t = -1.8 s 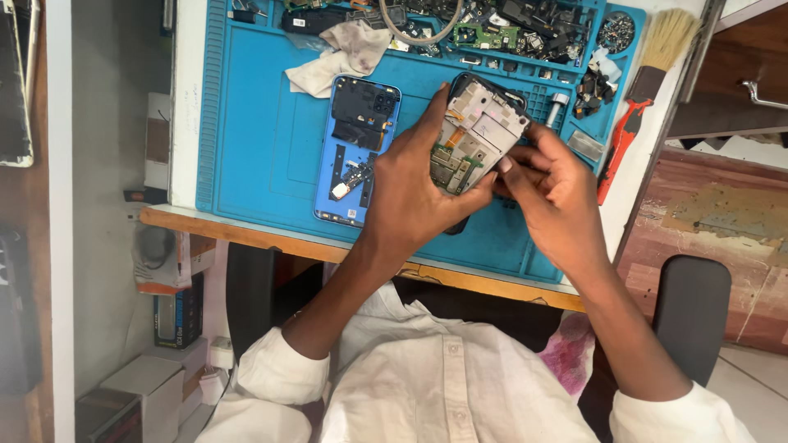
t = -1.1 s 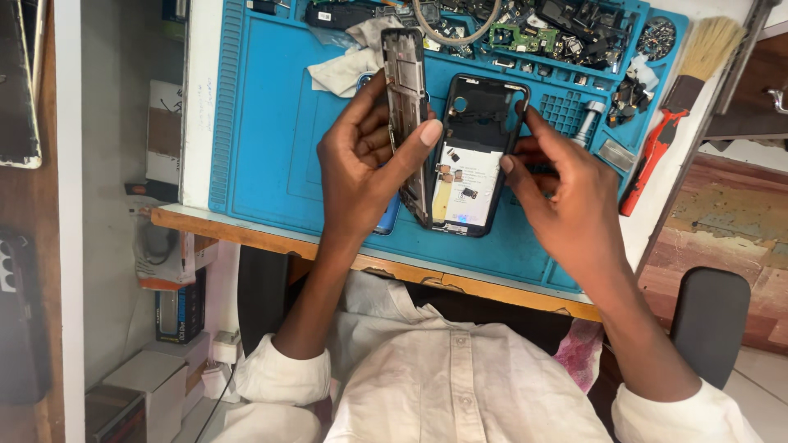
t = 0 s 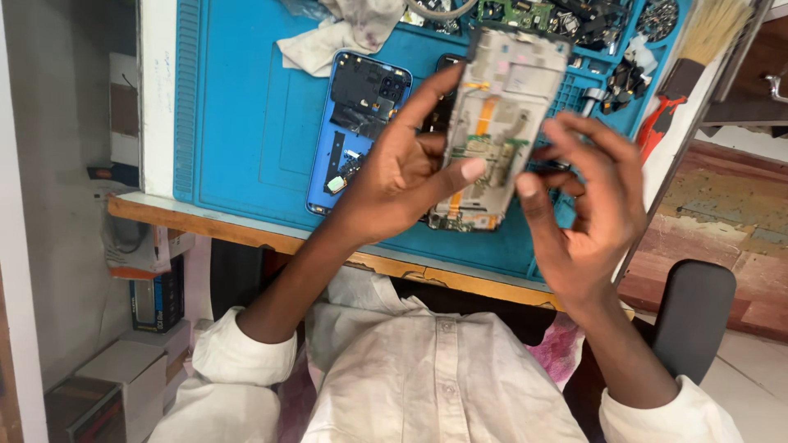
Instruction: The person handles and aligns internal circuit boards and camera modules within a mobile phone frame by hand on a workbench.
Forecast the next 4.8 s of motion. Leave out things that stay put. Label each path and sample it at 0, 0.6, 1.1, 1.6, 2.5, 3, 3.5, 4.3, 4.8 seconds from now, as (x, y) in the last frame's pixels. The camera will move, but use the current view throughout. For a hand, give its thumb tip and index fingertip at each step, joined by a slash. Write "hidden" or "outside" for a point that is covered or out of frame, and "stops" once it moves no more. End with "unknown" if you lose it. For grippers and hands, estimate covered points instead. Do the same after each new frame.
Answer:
silver and black phone midframe: (496, 127) (489, 125) (490, 138) (496, 137) (481, 180) (479, 183) (486, 157) (493, 159) (495, 167)
green circuit board: (490, 162) (492, 180) (522, 168) (523, 164) (572, 148) (550, 143) (544, 182) (541, 171) (531, 182)
left hand: (478, 166)/(459, 65) (455, 136)/(475, 68) (479, 176)/(479, 186) (486, 192)/(486, 192) (478, 164)/(475, 110) (477, 154)/(463, 138) (487, 186)/(482, 169) (480, 169)/(464, 140) (489, 178)/(487, 161)
right hand: (524, 172)/(553, 126) (498, 186)/(529, 176) (533, 179)/(551, 195) (547, 178)/(577, 175) (586, 142)/(609, 109) (564, 156)/(588, 115) (527, 212)/(530, 218) (551, 177)/(556, 158) (546, 176)/(567, 154)

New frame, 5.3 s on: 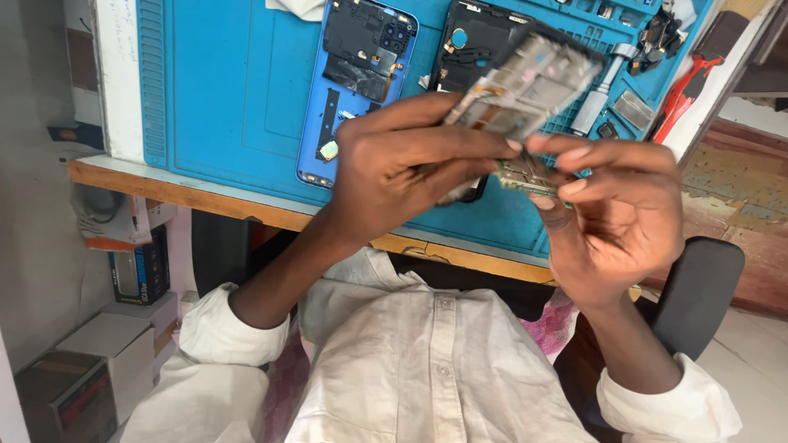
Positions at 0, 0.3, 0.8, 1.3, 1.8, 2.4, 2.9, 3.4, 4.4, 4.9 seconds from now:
silver and black phone midframe: (505, 111) (358, 80) (371, 79) (384, 62) (421, 64) (441, 157) (449, 149) (447, 150) (460, 145) (467, 131)
green circuit board: (532, 180) (365, 22) (438, 71) (455, 79) (474, 124) hidden hidden hidden hidden hidden
copper-backed camera module: hidden (445, 131) (445, 131) (486, 120) (554, 129) hidden hidden hidden hidden hidden
left hand: (499, 163)/(509, 133) (365, 49)/(350, 18) (423, 68)/(405, 54) (427, 70)/(409, 56) (441, 108)/(427, 88) (409, 169)/(412, 144) (406, 176)/(422, 136) (407, 188)/(427, 141) (408, 165)/(436, 133) (419, 157)/(433, 131)
right hand: (542, 188)/(583, 170) (492, 167)/(519, 128) (460, 155)/(476, 128) (508, 115)/(503, 111) (564, 139)/(575, 123) (540, 211)/(578, 186) (517, 188)/(542, 171) (516, 186)/(538, 181) (489, 171)/(522, 162) (506, 177)/(541, 151)

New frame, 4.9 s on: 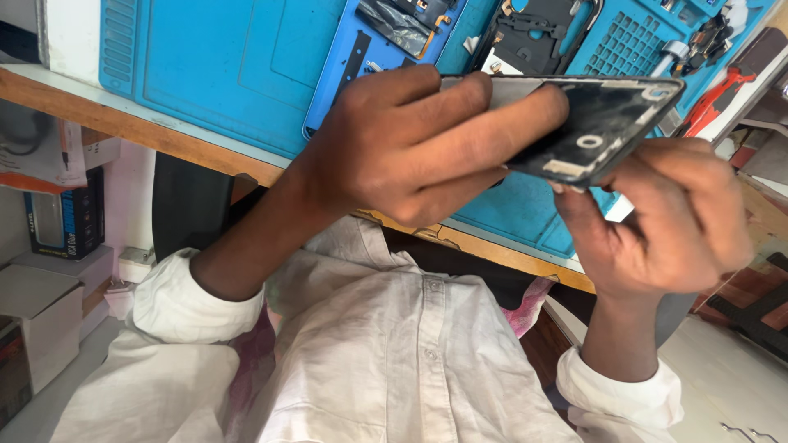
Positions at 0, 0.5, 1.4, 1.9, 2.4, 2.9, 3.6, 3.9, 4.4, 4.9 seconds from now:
silver and black phone midframe: (548, 121) (561, 120) (551, 134) (551, 140) (437, 41) (411, 58) (503, 81) (534, 97) (539, 164) (538, 162)
green circuit board: hidden (579, 175) hidden hidden (543, 71) (521, 33) (541, 125) (568, 159) (544, 225) hidden
copper-backed camera module: hidden (591, 184) hidden hidden (590, 80) (590, 18) (597, 106) hidden hidden hidden
copper-backed camera module: (499, 103) (499, 103) (499, 103) (499, 103) (499, 103) (486, 92) (657, 118) (612, 175) (578, 227) (560, 229)
left hand: (475, 139)/(513, 115) (486, 144)/(500, 119) (481, 148)/(521, 116) (478, 150)/(537, 117) (487, 63)/(483, 30) (499, 41)/(488, 20) (514, 142)/(509, 116) (513, 153)/(533, 118) (483, 181)/(501, 134) (496, 175)/(504, 128)
right hand: (551, 173)/(596, 152) (564, 175)/(609, 160) (553, 183)/(596, 159) (559, 188)/(591, 172) (554, 143)/(628, 98) (494, 110)/(503, 97) (652, 134)/(661, 119) (620, 159)/(651, 140) (587, 212)/(606, 178) (576, 193)/(587, 191)

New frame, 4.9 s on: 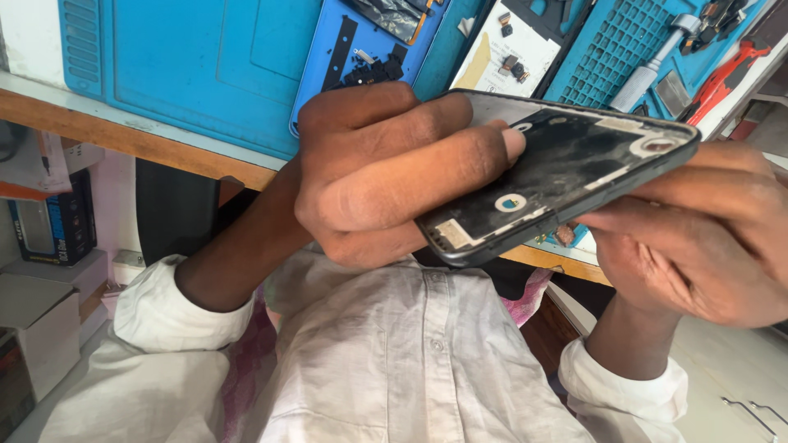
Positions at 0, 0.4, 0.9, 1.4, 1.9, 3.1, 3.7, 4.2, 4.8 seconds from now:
silver and black phone midframe: (542, 164) (546, 168) (550, 166) (555, 171) (546, 147) (411, 72) (424, 80) stops
green circuit board: hidden hidden hidden (550, 240) (558, 197) (497, 25) (493, 36) (504, 38) (507, 37)
copper-backed camera module: (565, 233) (568, 242) (573, 236) (574, 242) (602, 227) hidden hidden hidden hidden
small black camera module: (518, 73) (518, 73) (518, 73) (518, 73) (518, 73) (530, 89) (583, 71) (599, 70) (607, 114)
left hand: (494, 176)/(503, 127) (487, 177)/(504, 133) (498, 181)/(505, 135) (484, 182)/(479, 173) (476, 153)/(488, 113) (481, 40)/(438, 31) (480, 36)/(437, 72) (491, 48)/(439, 74) (494, 48)/(442, 68)
right hand: (581, 189)/(593, 188) (559, 218)/(581, 187) (577, 184)/(597, 184) (550, 185)/(593, 200) (568, 201)/(603, 192) (529, 84)/(553, 92) (582, 73)/(598, 52) (594, 77)/(605, 56) (591, 115)/(628, 104)

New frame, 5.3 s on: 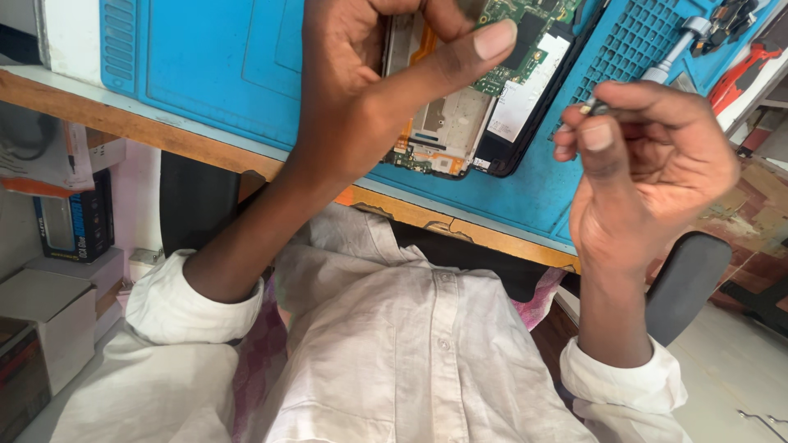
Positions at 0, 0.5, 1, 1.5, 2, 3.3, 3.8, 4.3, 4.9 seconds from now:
silver and black phone midframe: (443, 80) (454, 78) (523, 49) (527, 57) (528, 59) (533, 64) (535, 64) (541, 76) (528, 70)
green circuit board: (527, 43) (562, 29) (525, 199) (525, 205) (520, 212) (534, 205) (542, 200) (544, 213) (536, 213)
copper-backed camera module: hidden hidden (502, 257) (504, 265) (497, 267) (533, 255) (548, 239) (552, 250) (543, 251)
copper-backed camera module: hidden hidden (520, 263) (522, 270) (514, 273) (550, 259) (565, 244) (567, 254) (560, 257)
small black camera module: (593, 108) (551, 110) (591, 147) (574, 155) (554, 161) hidden hidden hidden hidden
left hand: (502, 44)/(457, 77) (519, 65)/(490, 78) (524, 177)/(514, 156) (500, 187)/(508, 166) (504, 190)/(505, 169) (510, 145)/(498, 162) (513, 148)/(491, 152) (508, 158)/(491, 152) (523, 157)/(496, 155)
right hand: (596, 116)/(609, 106) (555, 128)/(568, 106) (583, 157)/(618, 142) (581, 170)/(595, 143) (568, 169)/(585, 140) (525, 173)/(569, 155) (514, 167)/(568, 147) (527, 175)/(566, 165) (535, 186)/(570, 156)

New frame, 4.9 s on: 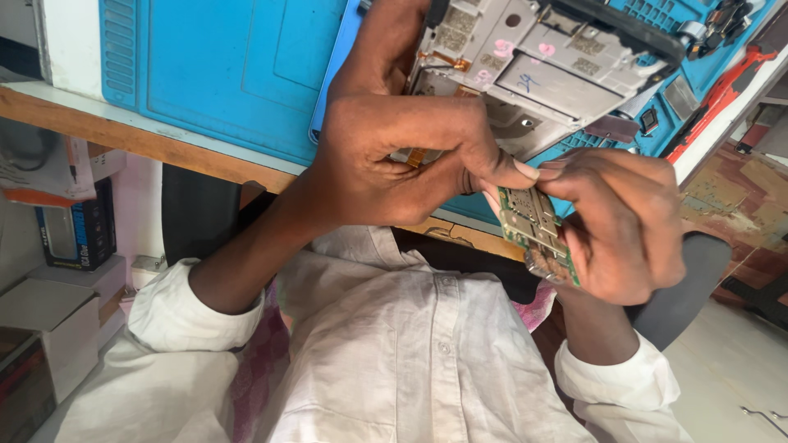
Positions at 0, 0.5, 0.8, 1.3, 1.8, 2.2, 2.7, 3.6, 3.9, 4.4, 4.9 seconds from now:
silver and black phone midframe: (523, 84) (403, 68) (404, 40) (443, 60) (385, 42) (445, 75) (457, 83) (488, 79) (482, 66) (470, 68) (483, 97)
green circuit board: (532, 224) (495, 51) (540, 92) (524, 140) (521, 90) (530, 138) (518, 148) (525, 159) (530, 146) (525, 143) (526, 159)
copper-backed camera module: (539, 262) (505, 57) (574, 123) (552, 197) (547, 132) (557, 199) (544, 207) (547, 211) (559, 196) (557, 191) (554, 211)
copper-backed camera module: (555, 268) (533, 63) (594, 123) (567, 190) (567, 124) (572, 189) (558, 200) (560, 205) (573, 191) (571, 185) (567, 202)
small black camera module: hidden hidden hidden (514, 85) (519, 80) (522, 76) (517, 82) (519, 107) (518, 97) (514, 93) hidden
small black camera module: hidden hidden hidden (631, 148) (607, 152) (588, 156) (563, 160) (583, 161) (578, 163) (573, 163) (579, 169)
left hand: (518, 168)/(492, 167) (438, 12)/(432, 13) (454, 52)/(459, 67) (506, 120)/(486, 111) (435, 33)/(452, 57) (517, 121)/(480, 117) (510, 137)/(483, 126) (510, 131)/(493, 115) (498, 123)/(490, 110) (501, 116)/(488, 109) (498, 142)/(469, 130)
right hand: (531, 196)/(566, 167) (539, 79)/(555, 49) (564, 54)/(570, 35) (651, 149)/(669, 141) (527, 140)/(544, 118) (546, 103)/(560, 77) (599, 163)/(612, 153) (592, 152)/(604, 134) (604, 156)/(622, 149) (576, 155)/(610, 141) (591, 158)/(618, 156)

